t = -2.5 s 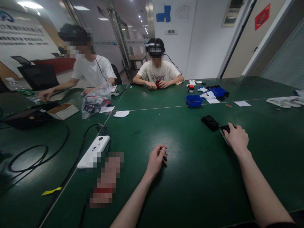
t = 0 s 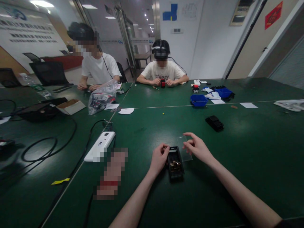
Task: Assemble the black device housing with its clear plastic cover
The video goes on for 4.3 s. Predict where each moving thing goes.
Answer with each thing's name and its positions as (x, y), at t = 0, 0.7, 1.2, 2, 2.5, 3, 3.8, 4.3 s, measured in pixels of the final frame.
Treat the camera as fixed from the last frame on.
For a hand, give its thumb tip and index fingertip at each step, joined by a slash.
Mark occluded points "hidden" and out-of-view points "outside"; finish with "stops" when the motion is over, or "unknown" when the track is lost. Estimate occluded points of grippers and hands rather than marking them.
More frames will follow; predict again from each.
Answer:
black housing with copper contacts: (175, 163) (176, 163) (176, 164) (176, 164) (176, 159) (176, 155) (237, 140) (244, 143)
clear plastic cover: (185, 149) (176, 159) (176, 160) (176, 161) (176, 158) (177, 153) hidden hidden
left hand: (171, 147)/(170, 151) (171, 147)/(170, 151) (170, 147)/(170, 151) (170, 149)/(171, 148) (174, 152)/(171, 146) (174, 151)/(170, 144) (173, 149)/(171, 146) (173, 149)/(172, 147)
right hand: (184, 143)/(182, 136) (175, 156)/(174, 146) (176, 156)/(173, 147) (177, 155)/(173, 147) (177, 151)/(173, 145) (176, 154)/(174, 138) (237, 146)/(229, 135) (215, 126)/(221, 118)

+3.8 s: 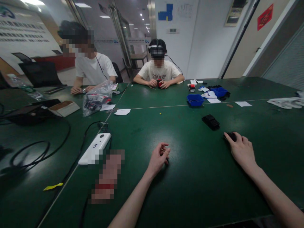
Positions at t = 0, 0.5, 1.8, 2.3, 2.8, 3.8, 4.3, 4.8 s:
black housing with copper contacts: (232, 138) (238, 141) stops
black housing with brass contacts: (211, 122) (210, 121) (211, 124) (210, 124) (210, 121) (210, 123) (215, 123) (189, 137)
left hand: (170, 149)/(169, 146) (170, 149)/(169, 147) (171, 150)/(171, 151) (171, 150)/(171, 152) (171, 150)/(171, 152) (181, 151)/(182, 149) (213, 129)/(207, 118) (180, 128)/(181, 128)
right hand: (233, 145)/(225, 133) (211, 125)/(217, 117) (211, 128)/(214, 121) (211, 129)/(214, 121) (208, 125)/(214, 123) (211, 122)/(210, 122) (215, 124)/(212, 125) (191, 136)/(184, 143)

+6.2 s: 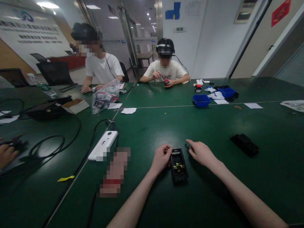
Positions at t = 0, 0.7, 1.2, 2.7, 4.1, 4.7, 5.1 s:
black housing with copper contacts: (245, 144) (245, 144) (245, 144) (245, 144) (245, 144) (229, 136) (232, 131)
black housing with brass contacts: (179, 166) (178, 166) (178, 164) (177, 155) (214, 119) stops
clear plastic cover: (188, 146) (178, 160) (178, 161) (177, 154) hidden hidden hidden
left hand: (173, 148)/(172, 152) (173, 148)/(172, 151) (174, 148)/(172, 151) (172, 148)/(169, 145) (174, 149)/(174, 151) stops
right hand: (190, 148)/(185, 141) (179, 153)/(178, 143) (178, 156)/(176, 146) (177, 159)/(175, 141) (214, 128)/(214, 120) (226, 136)/(231, 131) (227, 129)/(234, 124)

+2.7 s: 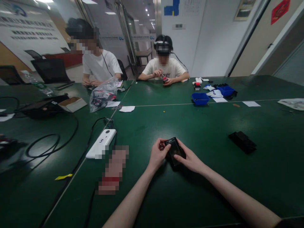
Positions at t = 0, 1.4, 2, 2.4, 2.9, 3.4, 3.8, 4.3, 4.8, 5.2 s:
black housing with copper contacts: (243, 142) (243, 142) (228, 133) (230, 128) (183, 153) (176, 163) stops
black housing with brass contacts: (175, 153) (213, 117) stops
clear plastic cover: hidden hidden hidden (229, 136) (229, 136) (229, 136) (229, 136) (225, 133) (195, 141) (192, 144)
left hand: (171, 145)/(168, 143) (172, 146)/(173, 149) (173, 147)/(173, 150) (173, 147)/(173, 150) (171, 145)/(173, 143) (171, 145)/(170, 149) stops
right hand: (175, 157)/(174, 139) (213, 126)/(213, 118) (224, 133)/(229, 128) (225, 127)/(232, 122) (185, 141)/(180, 142) (179, 152)/(175, 149) (183, 150)/(179, 150) (221, 133)/(224, 130) (194, 142)/(194, 139) (185, 144)/(184, 140)

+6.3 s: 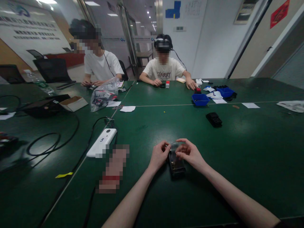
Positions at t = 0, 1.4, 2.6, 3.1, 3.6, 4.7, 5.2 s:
black housing with copper contacts: (177, 161) (176, 162) (175, 153) (218, 133) (230, 135) (231, 139) (231, 139)
black housing with brass contacts: (214, 119) (214, 119) (214, 119) (214, 119) (214, 119) (213, 118) (189, 134)
left hand: (172, 146)/(171, 149) (169, 143)/(170, 148) (171, 146)/(169, 143) (171, 145)/(170, 143) (172, 145)/(171, 146) (172, 146)/(172, 147) (171, 145)/(171, 144)
right hand: (176, 155)/(177, 143) (177, 156)/(175, 145) (176, 153)/(175, 139) (217, 140)/(212, 129) (228, 141)/(225, 131) (213, 122)/(221, 119) (189, 139)/(192, 138)

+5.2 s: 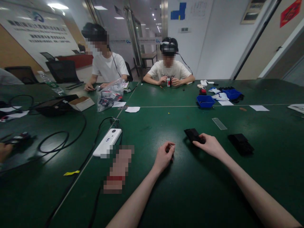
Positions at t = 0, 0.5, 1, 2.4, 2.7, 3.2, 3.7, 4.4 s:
black housing with brass contacts: (194, 136) (175, 159) (178, 162) stops
clear plastic cover: (219, 124) (219, 124) (219, 124) (207, 128) (190, 140) (193, 149) (182, 159) (182, 160)
left hand: (175, 147)/(176, 146) (169, 142)/(173, 145) (173, 146)/(174, 149) stops
right hand: (194, 141)/(197, 140) (178, 159)/(178, 165) (184, 148)/(181, 147) (201, 131)/(205, 130) (191, 143)/(190, 142) (190, 144)/(186, 136) (180, 154)/(179, 144) (179, 155)/(178, 145)

